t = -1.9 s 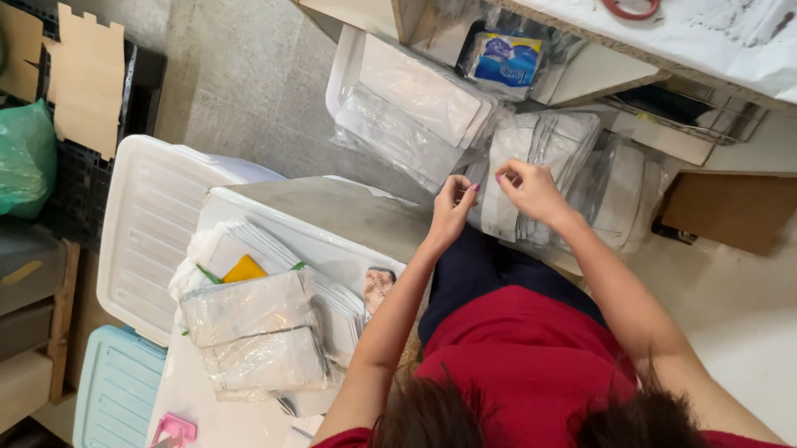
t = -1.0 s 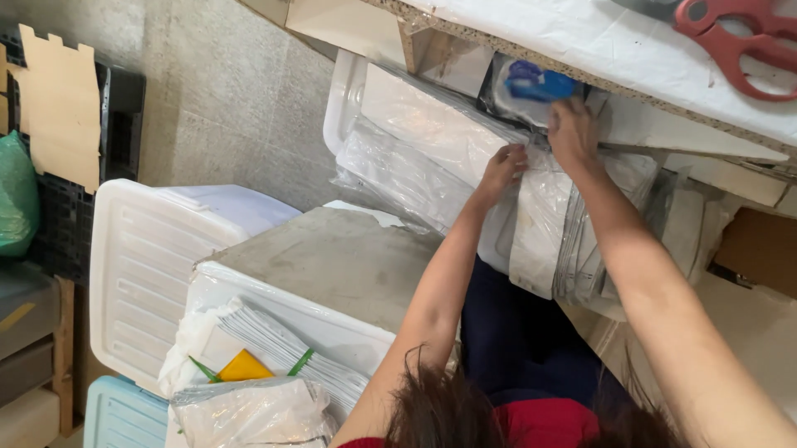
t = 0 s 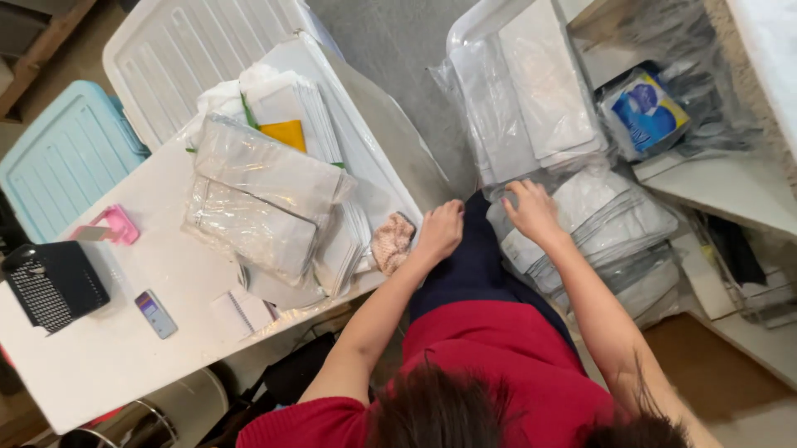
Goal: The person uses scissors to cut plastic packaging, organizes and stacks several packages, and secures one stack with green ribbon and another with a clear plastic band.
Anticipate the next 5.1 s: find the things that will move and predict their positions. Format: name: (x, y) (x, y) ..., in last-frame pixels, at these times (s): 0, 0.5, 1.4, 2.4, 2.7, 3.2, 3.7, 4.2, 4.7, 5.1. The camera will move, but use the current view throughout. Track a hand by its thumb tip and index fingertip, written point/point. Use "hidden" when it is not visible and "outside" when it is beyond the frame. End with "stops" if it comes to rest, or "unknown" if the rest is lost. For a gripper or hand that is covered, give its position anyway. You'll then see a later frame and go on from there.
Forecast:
clear plastic package of white bags: (259, 199) (259, 199) (259, 199) (255, 219) (269, 207) outside outside outside outside outside
red-handled scissors: outside outside outside outside outside outside outside outside (752, 184) (782, 96)
left hand: (462, 213)/(462, 208) (455, 222)/(455, 218) (405, 194)/(409, 189) (264, 235)/(267, 243) (267, 232)/(242, 228) outside outside outside outside (675, 21)/(683, 2)
right hand: (506, 200)/(506, 189) (543, 204)/(545, 192) (449, 201)/(435, 190) (297, 231)/(269, 200) (349, 225)/(339, 198) outside outside outside (739, 216)/(770, 236) (737, 134)/(761, 122)

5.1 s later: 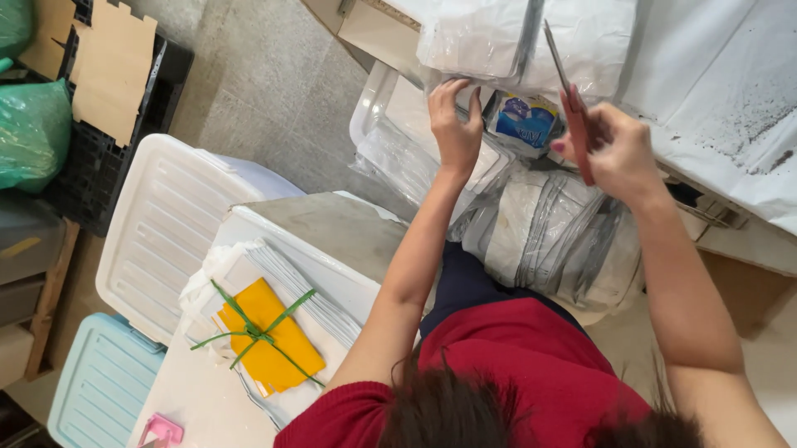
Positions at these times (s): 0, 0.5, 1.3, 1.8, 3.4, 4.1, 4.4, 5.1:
clear plastic package of white bags: (526, 44) (527, 48) (538, 35) (542, 50) (541, 54) (534, 66) (537, 50) (538, 46)
red-handled scissors: (572, 106) (515, 78) (562, 55) (591, 125) hidden (677, 56) stops
left hand: (473, 92)/(468, 82) (481, 87)/(481, 76) (500, 78)/(498, 60) (489, 73)/(503, 63) (479, 103)/(464, 95) (476, 133)/(473, 123) (475, 109)/(481, 95) (477, 93)/(487, 74)
right hand: (557, 149)/(567, 133) (504, 104)/(512, 87) (557, 59)/(549, 76) (589, 140)/(636, 148) (646, 33)/(670, 10) (514, 115)/(519, 112) (513, 91)/(516, 90) (496, 75)/(503, 74)

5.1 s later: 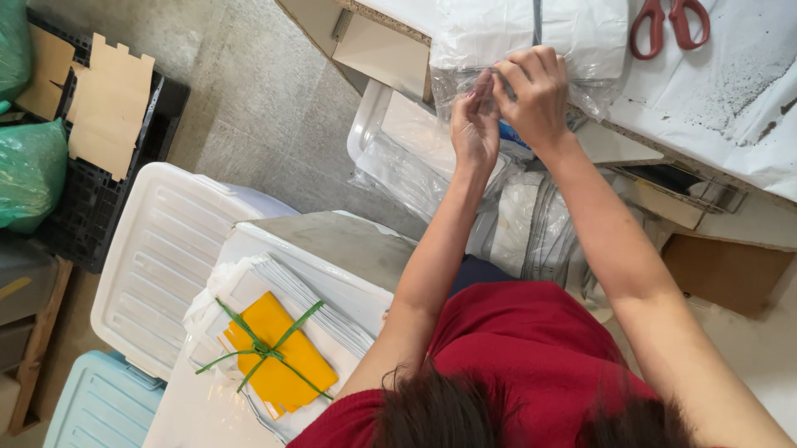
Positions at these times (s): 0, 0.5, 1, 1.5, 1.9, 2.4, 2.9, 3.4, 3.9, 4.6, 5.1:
clear plastic package of white bags: (529, 44) (531, 47) (532, 46) (532, 56) (531, 59) (564, 54) (567, 52) (557, 54) (563, 60) (573, 61) (571, 65)
left hand: (474, 94)/(482, 75) (490, 95)/(487, 82) (491, 100)/(495, 87) (492, 124)/(482, 104) (474, 102)/(479, 103) (526, 68)/(519, 80) (528, 54)/(523, 69) (509, 98)/(510, 83) (500, 97)/(490, 105) (521, 100)/(499, 104) (510, 107)/(504, 115)
right hand: (493, 71)/(500, 69) (504, 66)/(505, 69) (495, 82)/(504, 72) (513, 133)/(514, 135) (511, 94)/(514, 77) (557, 67)/(564, 82) (545, 93)/(546, 97) (518, 96)/(534, 89) (525, 94)/(541, 93) (535, 103)/(535, 95) (535, 102)/(534, 101)

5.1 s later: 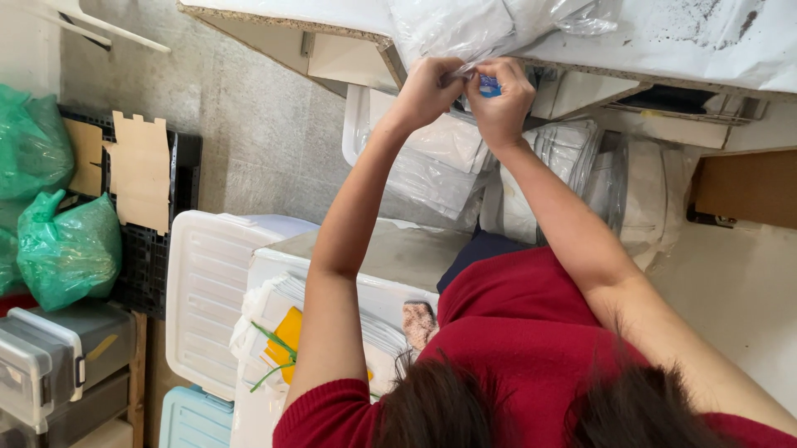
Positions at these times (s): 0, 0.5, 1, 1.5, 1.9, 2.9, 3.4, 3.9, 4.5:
clear plastic package of white bags: (498, 25) (499, 29) (499, 30) (492, 26) (490, 7) (475, 12) stops
clear plastic band: hidden hidden hidden (459, 112) (470, 142) (530, 140) (565, 151) (616, 109) (708, 37)
left hand: (457, 82)/(452, 92) (469, 69)/(444, 86) (465, 73)/(469, 88) (465, 50)/(469, 58) (426, 1)/(433, 8) (517, 152)/(522, 143) (544, 164)/(554, 146) (595, 120)/(605, 105) (639, 47)/(685, 25)
right hand: (478, 70)/(476, 70) (482, 78)/(480, 78) (477, 75)/(478, 80) (467, 83)/(474, 87) (470, 126)/(472, 125) (541, 139)/(542, 141) (580, 125)/(574, 140) (624, 105)/(630, 107) (730, 22)/(744, 36)

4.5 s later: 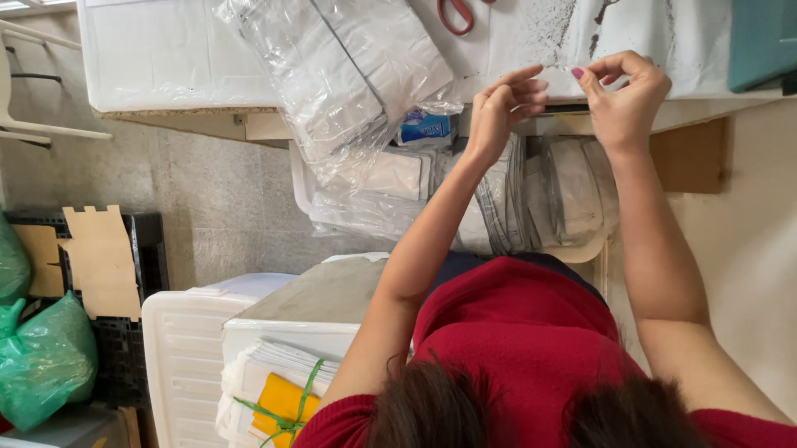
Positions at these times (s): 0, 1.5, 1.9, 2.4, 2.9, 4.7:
clear plastic package of white bags: (349, 72) (349, 72) (349, 72) (349, 72) (349, 72) (350, 124)
red-handled scissors: (458, 12) (458, 12) (458, 12) (458, 12) hidden (454, 57)
clear plastic band: (560, 77) (553, 106) (527, 122) (521, 127) hidden hidden
left hand: (510, 92)/(540, 70) (534, 132)/(510, 139) (534, 131)/(509, 137) (511, 147)/(504, 149) (440, 187)/(434, 179) (385, 147)/(390, 147)
right hand: (573, 63)/(587, 73) (543, 88)/(566, 57) (530, 102)/(548, 97) (520, 105)/(561, 97) (497, 116)/(527, 92) (453, 45)/(459, 65)

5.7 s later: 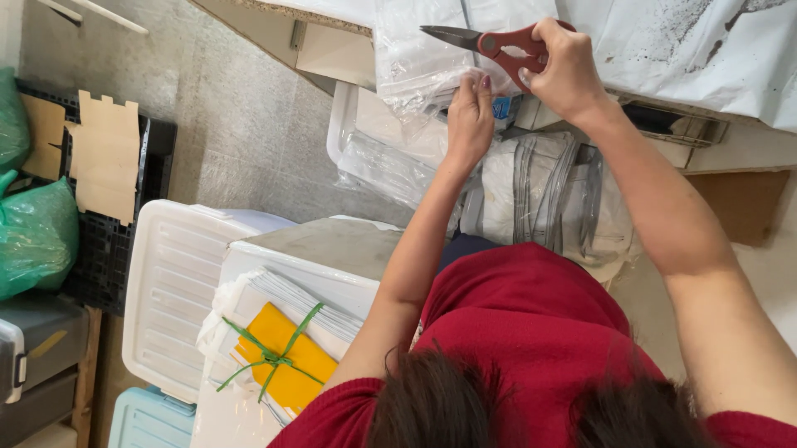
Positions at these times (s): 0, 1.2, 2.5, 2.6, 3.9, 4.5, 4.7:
clear plastic package of white bags: (461, 52) (462, 67) (463, 70) (463, 70) (459, 73) stops
red-handled scissors: (496, 45) (498, 125) (509, 118) (496, 130) (579, 110) (566, 106) (569, 110)
left hand: (488, 81)/(484, 83) (477, 115)/(485, 98) (484, 123)/(487, 116) (489, 107)/(490, 99) (469, 100)/(479, 99) stops
right hand: (523, 70)/(532, 41) (530, 120)/(531, 116) (523, 116)/(532, 105) (528, 115)/(527, 113) (584, 135)/(639, 134) (585, 118)/(617, 114) (597, 118)/(637, 105)

